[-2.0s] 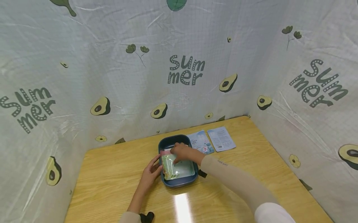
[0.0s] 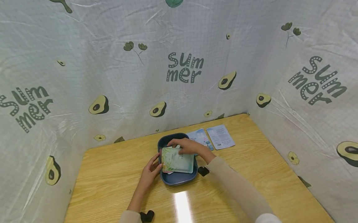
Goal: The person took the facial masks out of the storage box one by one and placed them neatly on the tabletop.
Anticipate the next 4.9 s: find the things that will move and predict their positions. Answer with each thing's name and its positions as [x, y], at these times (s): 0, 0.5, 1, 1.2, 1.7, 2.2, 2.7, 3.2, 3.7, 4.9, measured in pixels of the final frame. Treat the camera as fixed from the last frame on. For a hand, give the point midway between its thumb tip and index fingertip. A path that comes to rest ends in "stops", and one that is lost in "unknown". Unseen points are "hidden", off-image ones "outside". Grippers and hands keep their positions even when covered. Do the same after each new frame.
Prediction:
green floral facial mask packet: [178, 160] [178, 167] [178, 165] [178, 156] [179, 148] [188, 137] [190, 134] [188, 135] [187, 138] [208, 137]
right hand: [170, 150] [170, 158] [170, 156] [170, 145] [177, 139] [188, 133] [192, 131] [192, 132] [188, 136] [210, 135]

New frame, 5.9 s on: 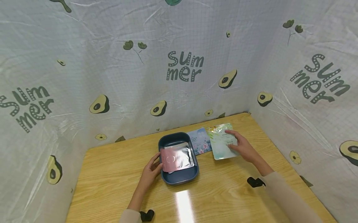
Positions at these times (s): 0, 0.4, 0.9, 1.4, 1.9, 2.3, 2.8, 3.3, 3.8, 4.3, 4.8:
green floral facial mask packet: [223, 141] [228, 140] [237, 136] [245, 129] [246, 128] [243, 131] [240, 132] stops
right hand: [224, 138] [230, 136] [239, 131] [247, 125] [250, 123] [247, 125] [246, 128] [243, 130] [220, 123] [194, 128] [176, 136]

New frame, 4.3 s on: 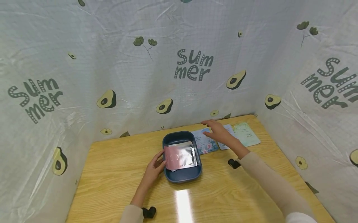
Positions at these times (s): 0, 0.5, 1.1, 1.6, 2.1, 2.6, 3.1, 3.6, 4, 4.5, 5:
pink and silver facial mask packet: [180, 157] [180, 157] [179, 157] [179, 158] [180, 162] [181, 163] [181, 164] [180, 164] [182, 162] [185, 154] [191, 151]
right hand: [200, 128] [181, 135] [173, 147] [175, 148] [176, 153] [177, 154] [176, 162] [172, 158] [174, 154] [179, 144] [186, 139]

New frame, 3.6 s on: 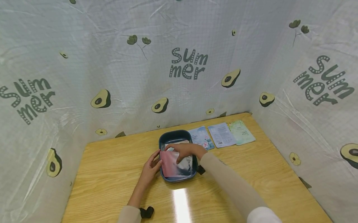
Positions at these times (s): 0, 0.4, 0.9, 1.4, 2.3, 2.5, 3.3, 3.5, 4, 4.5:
pink and silver facial mask packet: [176, 164] [178, 161] [181, 153] [187, 149] [194, 149] [196, 148] [204, 146] [206, 146] [214, 144] [214, 150]
right hand: [168, 157] [170, 153] [175, 143] [182, 139] [191, 137] [194, 137] [203, 135] [205, 135] [213, 134] [215, 141]

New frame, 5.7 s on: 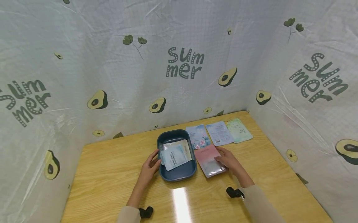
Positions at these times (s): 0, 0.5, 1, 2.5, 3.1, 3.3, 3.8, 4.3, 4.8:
right hand: [213, 153] [212, 157] [211, 150] [208, 150] [186, 141] [176, 139] [164, 139] [165, 147] [167, 153]

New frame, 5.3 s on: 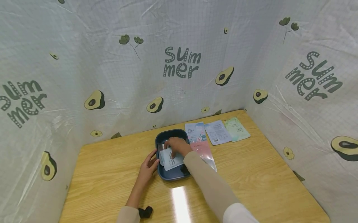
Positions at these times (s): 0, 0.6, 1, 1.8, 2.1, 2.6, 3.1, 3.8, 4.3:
small light blue facial mask packet: [173, 158] [174, 157] [174, 159] [178, 153] [181, 150] [186, 145] [198, 141] [207, 140] [217, 144]
right hand: [166, 154] [165, 152] [164, 153] [170, 144] [174, 140] [181, 134] [196, 129] [208, 129] [218, 135]

